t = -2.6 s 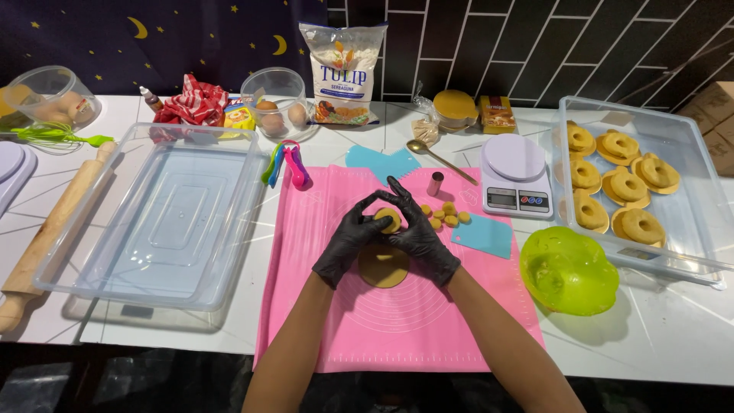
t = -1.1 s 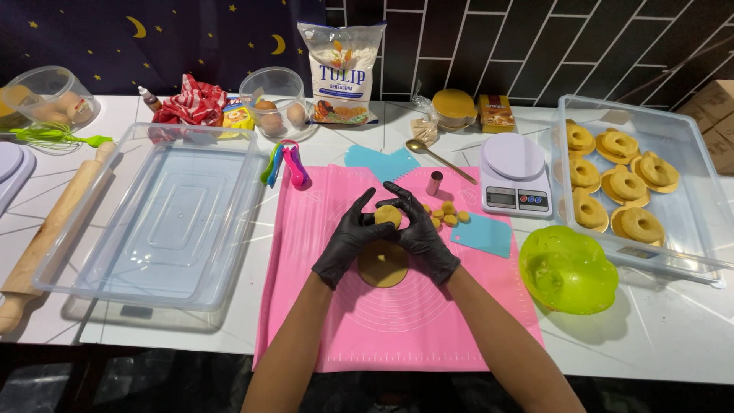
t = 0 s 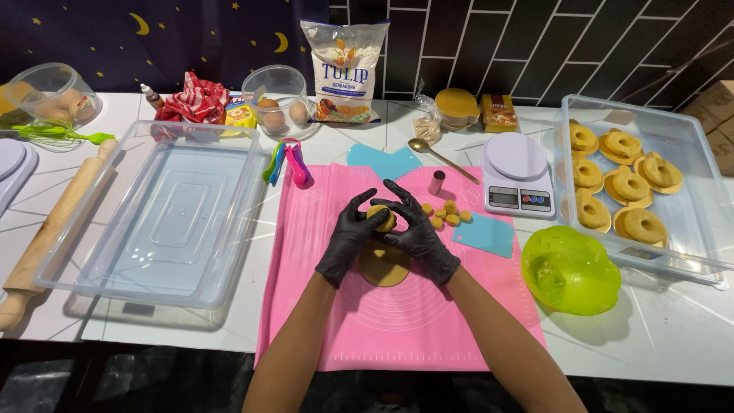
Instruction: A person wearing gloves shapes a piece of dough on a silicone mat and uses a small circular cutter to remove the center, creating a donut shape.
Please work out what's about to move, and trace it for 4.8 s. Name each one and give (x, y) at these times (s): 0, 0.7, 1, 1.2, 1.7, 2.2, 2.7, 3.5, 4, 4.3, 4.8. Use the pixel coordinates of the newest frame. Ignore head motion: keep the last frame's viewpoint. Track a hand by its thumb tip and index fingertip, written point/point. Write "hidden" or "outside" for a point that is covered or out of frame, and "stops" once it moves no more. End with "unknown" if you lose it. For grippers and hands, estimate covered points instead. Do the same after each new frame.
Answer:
yellow dough ball: (381, 218) (379, 219) (380, 219) (381, 217) (385, 254) stops
left hand: (387, 210)/(372, 189) (392, 213)/(374, 194) (377, 200)/(369, 193) (364, 194)/(361, 190) (358, 201)/(358, 192) (362, 253)/(372, 223) (372, 286)/(373, 230) stops
right hand: (370, 234)/(373, 201) (370, 242)/(373, 203) (370, 241)/(375, 204) (373, 237)/(380, 200) (382, 273)/(384, 240) (386, 280)/(389, 241) (388, 278)/(392, 236) (383, 290)/(384, 254) (378, 294)/(380, 257) (375, 300)/(379, 261) (373, 296)/(374, 254)

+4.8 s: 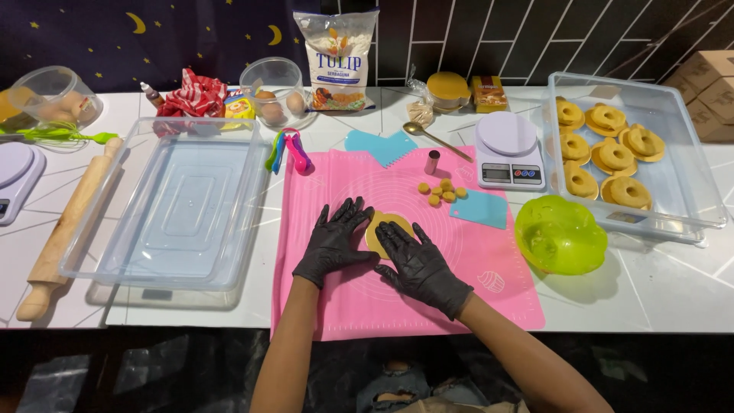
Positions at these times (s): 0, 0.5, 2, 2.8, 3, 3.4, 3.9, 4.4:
right hand: (378, 271)/(377, 232) (378, 256)/(382, 221) (375, 279)/(384, 228) (376, 278)/(385, 234) (371, 273)/(381, 232) stops

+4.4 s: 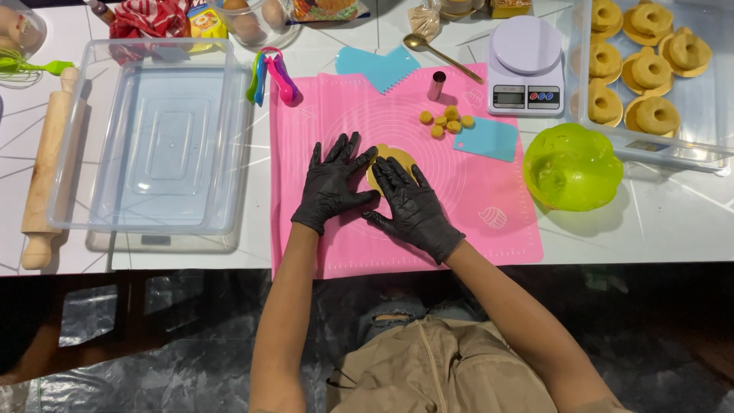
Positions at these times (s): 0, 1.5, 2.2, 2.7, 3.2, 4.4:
right hand: (366, 216)/(372, 168) (368, 215)/(377, 170) (369, 206)/(373, 165) (369, 216)/(376, 171) (370, 198)/(374, 161) (379, 206)/(391, 165)

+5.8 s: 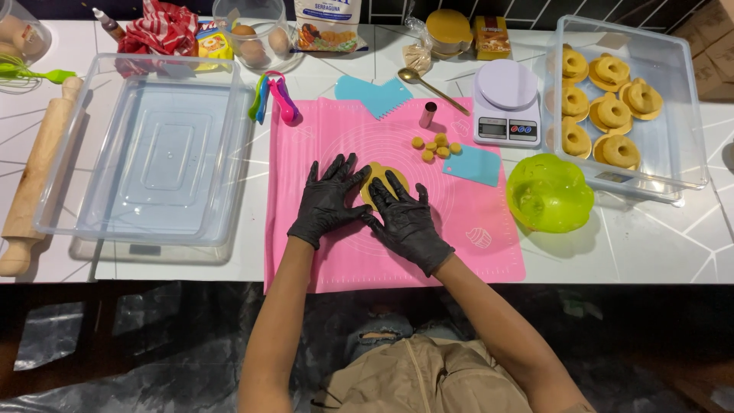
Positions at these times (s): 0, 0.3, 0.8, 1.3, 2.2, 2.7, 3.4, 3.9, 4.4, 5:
right hand: (367, 220)/(371, 188) (367, 212)/(367, 183) (371, 209)/(371, 180) (376, 209)/(380, 179) (377, 221)/(380, 191) (375, 222)/(373, 192) (367, 208)/(364, 179) (371, 201)/(370, 176) (380, 197)/(380, 173) (380, 212)/(382, 184)

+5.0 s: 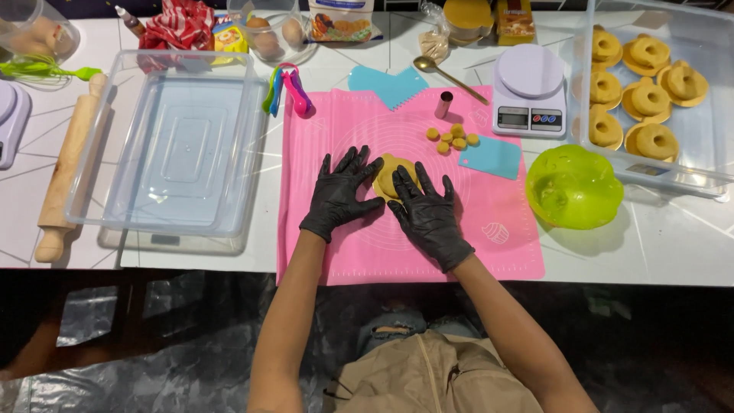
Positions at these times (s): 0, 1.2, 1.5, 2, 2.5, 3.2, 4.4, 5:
right hand: (392, 207)/(395, 178) (380, 200)/(381, 173) (379, 199)/(380, 174) (379, 200)/(380, 175) (388, 208)/(390, 180) (378, 201)/(377, 176) (388, 208)/(393, 177) (380, 213)/(383, 183)

